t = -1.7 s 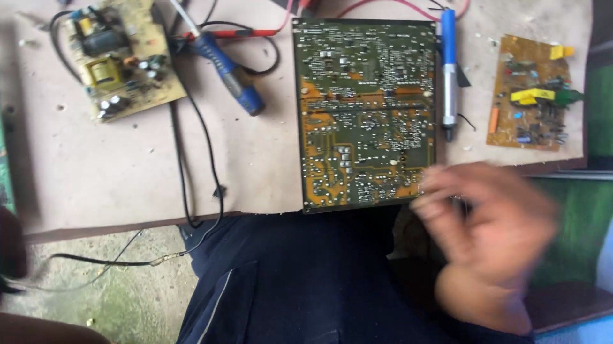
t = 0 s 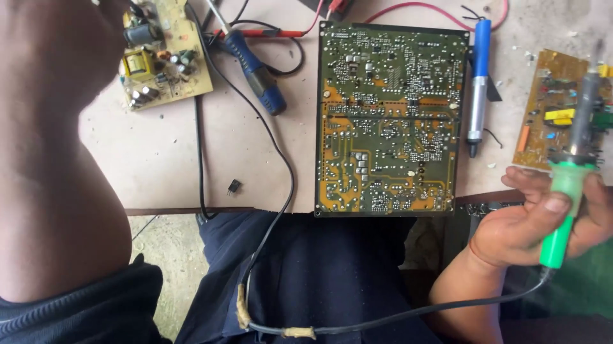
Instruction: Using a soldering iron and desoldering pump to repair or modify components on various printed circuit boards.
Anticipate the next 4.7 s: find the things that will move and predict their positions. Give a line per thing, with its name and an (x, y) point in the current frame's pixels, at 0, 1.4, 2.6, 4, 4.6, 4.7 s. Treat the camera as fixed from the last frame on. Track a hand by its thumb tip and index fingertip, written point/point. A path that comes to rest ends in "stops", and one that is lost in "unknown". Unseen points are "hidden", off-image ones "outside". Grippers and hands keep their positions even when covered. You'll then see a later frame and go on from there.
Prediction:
green-handled soldering iron: (573, 164) (484, 185) (405, 176) (403, 209) (392, 207) (393, 207)
red and blue solder wire spool: hidden hidden (292, 214) (274, 157) stops
left hand: outside (310, 64)/(298, 71) (326, 207)/(329, 202) (302, 145)/(303, 140) (299, 146)/(308, 137) (299, 146)/(308, 137)
right hand: (565, 201)/(591, 183) (529, 224)/(519, 191) (381, 214)/(392, 194) (423, 237)/(426, 210) (407, 237)/(408, 213) (408, 237)/(410, 213)

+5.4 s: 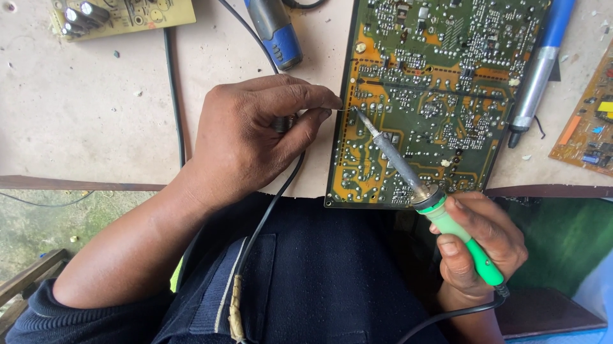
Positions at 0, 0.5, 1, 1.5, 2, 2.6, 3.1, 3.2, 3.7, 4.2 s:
red and blue solder wire spool: (284, 123) (283, 120) (284, 120) (284, 118) (284, 114) stops
left hand: (324, 110)/(337, 103) (326, 107)/(335, 102) (327, 107)/(337, 100) (329, 105)/(338, 98) stops
right hand: (446, 238)/(451, 205) (437, 235)/(450, 206) (436, 233)/(451, 207) (436, 233)/(451, 206) (436, 232)/(451, 206) (436, 230)/(449, 206) (437, 231)/(450, 206) (436, 231)/(450, 206) (430, 232)/(447, 210) (429, 231)/(446, 210)

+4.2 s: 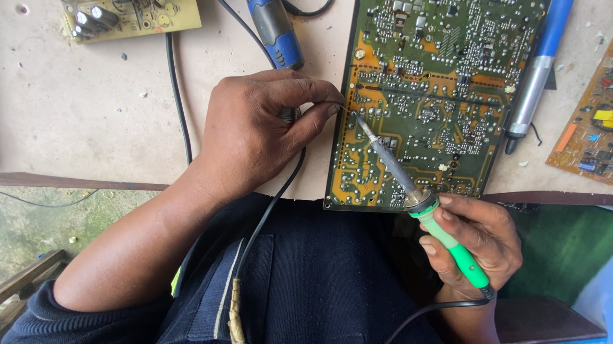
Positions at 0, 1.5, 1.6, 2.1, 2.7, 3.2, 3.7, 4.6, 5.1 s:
green-handled soldering iron: (421, 204) (412, 210) (413, 211) (412, 209) (409, 211) (409, 211) (409, 211) stops
left hand: (332, 106)/(339, 99) (333, 106)/(340, 98) (334, 107)/(339, 99) (334, 108)/(339, 98) (334, 109)/(339, 99) (333, 110)/(338, 103) (324, 113)/(325, 110) (310, 102)/(298, 101) (297, 116)/(298, 99)
right hand: (427, 235)/(444, 214) (416, 247)/(437, 224) (416, 246)/(436, 223) (415, 245)/(434, 222) (412, 247)/(431, 223) (411, 247)/(430, 223) (410, 246)/(428, 225) (417, 244)/(436, 221) (415, 243)/(434, 221)

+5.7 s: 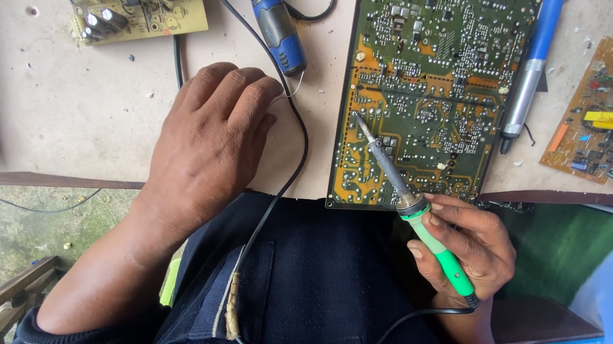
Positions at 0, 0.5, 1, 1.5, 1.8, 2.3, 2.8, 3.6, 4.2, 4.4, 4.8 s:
green-handled soldering iron: (413, 207) (414, 207) (413, 206) (410, 208) (412, 206) (411, 205) (410, 207) (409, 209) (399, 214) stops
red and blue solder wire spool: (255, 99) (224, 81) stops
blue and silver desoldering pump: (532, 71) (532, 71) (532, 71) (531, 115) (488, 95) (393, 48) outside (327, 69) (337, 42) (339, 42) (332, 43)
left hand: (265, 114)/(275, 89) (263, 89)/(227, 58) (429, 25)/(430, 50) (438, 26)/(447, 45) (333, 27)/(342, 37) (290, 11)/(317, 21) outside outside/(344, 33) (376, 48)/(376, 50) (378, 51)/(377, 62) (371, 47)/(372, 60)
right hand: (415, 242)/(431, 219) (414, 240)/(432, 218) (420, 242)/(431, 218) (410, 240)/(424, 219) (415, 241)/(425, 217) (416, 238)/(428, 216) (414, 240)/(427, 219) (411, 244)/(426, 221) (399, 250)/(416, 227) stops

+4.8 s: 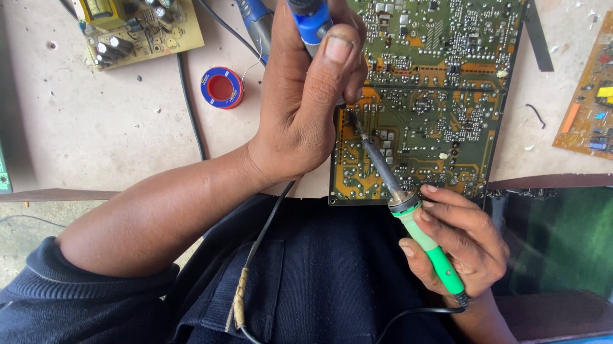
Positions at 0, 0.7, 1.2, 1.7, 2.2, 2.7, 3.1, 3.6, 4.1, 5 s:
green-handled soldering iron: (405, 204) (404, 205) (404, 204) (445, 206) (446, 201) (439, 199) (422, 204) (414, 210) stops
blue and silver desoldering pump: (317, 42) (329, 51) (340, 66) (222, 32) (92, 57) (119, 80) (140, 78) (143, 34) (234, 84) (266, 125)
left hand: (340, 40)/(346, 52) (355, 52)/(356, 56) (368, 73)/(373, 77) (217, 28)/(230, 53) (175, 53)/(158, 81) outside/(96, 60) (120, 34)/(145, 38) (176, 13)/(144, 19) (244, 81)/(239, 76) (283, 120)/(300, 109)
right hand: (408, 242)/(419, 216) (407, 242)/(419, 216) (406, 241)/(419, 215) (454, 244)/(474, 218) (467, 242)/(483, 218) (460, 241)/(473, 215) (445, 238)/(449, 216) (423, 242)/(436, 222) stops

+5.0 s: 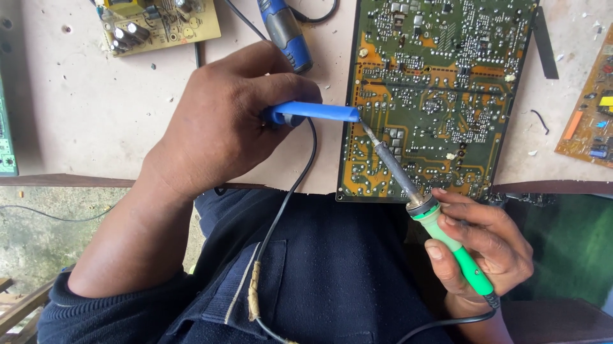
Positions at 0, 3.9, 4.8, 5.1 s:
green-handled soldering iron: (423, 207) (526, 184) (447, 199) (440, 203)
blue and silver desoldering pump: (285, 114) (198, 55) stops
left hand: (299, 111)/(318, 101) (303, 107)/(302, 111) (324, 111)/(327, 109) (325, 112)/(329, 108)
right hand: (434, 240)/(446, 220) (571, 218)/(566, 197) (475, 232)/(481, 206) (461, 237)/(472, 209)

